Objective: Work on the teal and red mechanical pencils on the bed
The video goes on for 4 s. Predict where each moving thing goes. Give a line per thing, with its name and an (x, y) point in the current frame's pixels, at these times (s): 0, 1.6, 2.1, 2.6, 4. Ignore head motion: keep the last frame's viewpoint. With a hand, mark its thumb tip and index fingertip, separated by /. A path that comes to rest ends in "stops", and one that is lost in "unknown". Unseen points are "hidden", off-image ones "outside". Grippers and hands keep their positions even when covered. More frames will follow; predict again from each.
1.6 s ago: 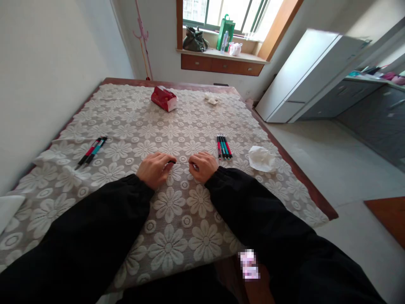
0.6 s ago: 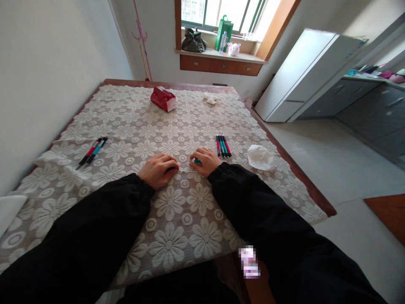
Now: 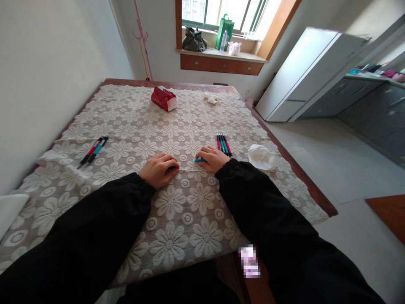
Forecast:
teal and black mechanical pencil: (196, 162) (194, 164) (194, 164) (194, 164) (183, 166)
right hand: (199, 163)/(195, 159) (261, 275)/(252, 272) (250, 286)/(248, 278) unknown

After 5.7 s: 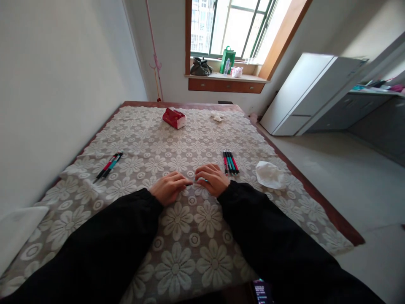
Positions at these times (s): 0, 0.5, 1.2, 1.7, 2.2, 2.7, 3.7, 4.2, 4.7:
left hand: (184, 185)/(193, 184) (180, 183)/(187, 182) (180, 183)/(187, 182) (180, 183)/(187, 181) (184, 182)/(189, 179) (186, 183)/(190, 180) (188, 182)/(189, 179) (186, 178)/(185, 177) (185, 176)/(181, 185)

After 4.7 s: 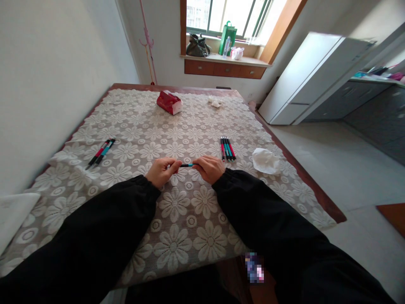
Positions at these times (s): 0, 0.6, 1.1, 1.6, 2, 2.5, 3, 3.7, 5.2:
teal and black mechanical pencil: (189, 165) (190, 166) (188, 162) (189, 163) (187, 157) (189, 159) (190, 165) (220, 145) (223, 149)
teal and black mechanical pencil: (106, 151) (106, 151) (106, 151) (106, 151) (106, 151) (106, 151) (106, 151) (106, 151) (189, 173)
left hand: (181, 162)/(178, 171) (183, 166)/(179, 168) (174, 158)/(170, 170) (171, 156)/(166, 170) (171, 154)/(169, 164) (175, 157)/(173, 163) (175, 154)/(170, 145) (181, 166)/(183, 160) (190, 176)/(185, 172)
right hand: (192, 166)/(193, 165) (193, 166)/(193, 166) (195, 163)/(195, 162) (200, 160)/(199, 163) (207, 154)/(197, 156) (210, 157)/(203, 162) (195, 181)/(190, 176) (222, 155)/(219, 155) (196, 168)/(198, 170)

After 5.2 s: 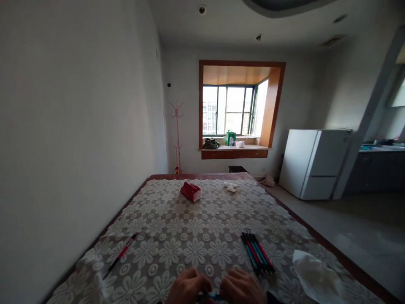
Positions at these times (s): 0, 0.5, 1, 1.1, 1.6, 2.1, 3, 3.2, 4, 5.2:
teal and black mechanical pencil: (213, 297) (214, 282) (215, 277) (214, 280) (215, 277) (215, 280) (218, 281) (216, 287) stops
right hand: (221, 287)/(225, 292) (221, 282)/(226, 284) (227, 280)/(224, 280) (226, 281)/(223, 281) (225, 279)/(224, 281) (225, 280)/(223, 282) (227, 279)/(225, 280) (222, 292)/(216, 277) (222, 287)/(217, 281) (223, 285)/(222, 289)

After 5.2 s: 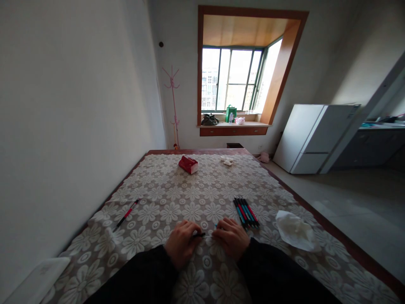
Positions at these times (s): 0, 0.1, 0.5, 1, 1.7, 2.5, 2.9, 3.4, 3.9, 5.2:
left hand: (199, 238)/(202, 236) (198, 237)/(201, 237) (193, 229)/(199, 231) (198, 239)/(202, 234) (195, 241)/(202, 234) (197, 245)/(205, 239) (194, 241)/(201, 233) (196, 238)/(201, 234) (192, 233)/(198, 231) (197, 235)/(200, 236)
right hand: (215, 235)/(214, 238) (218, 232)/(217, 235) (217, 233)/(214, 232) (220, 229)/(216, 229) (220, 243)/(216, 240) (215, 245)/(214, 241) (218, 232)/(217, 233) (219, 236)/(217, 235) (219, 238)/(217, 235) (217, 234)/(215, 235)

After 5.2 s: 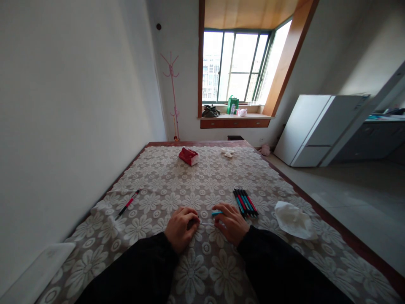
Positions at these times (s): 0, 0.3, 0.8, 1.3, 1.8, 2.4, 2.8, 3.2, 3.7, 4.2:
left hand: (197, 223)/(200, 224) (201, 223)/(202, 223) (195, 221)/(200, 220) (204, 231)/(209, 228) (198, 227)/(203, 226) (195, 224)/(202, 223) (198, 224)/(204, 223) stops
right hand: (217, 223)/(215, 223) (216, 224)/(213, 225) (221, 219)/(217, 220) (213, 226)/(212, 228) (223, 216)/(215, 216) (219, 219)/(216, 220) (217, 219)/(215, 222) (216, 222)/(215, 223) stops

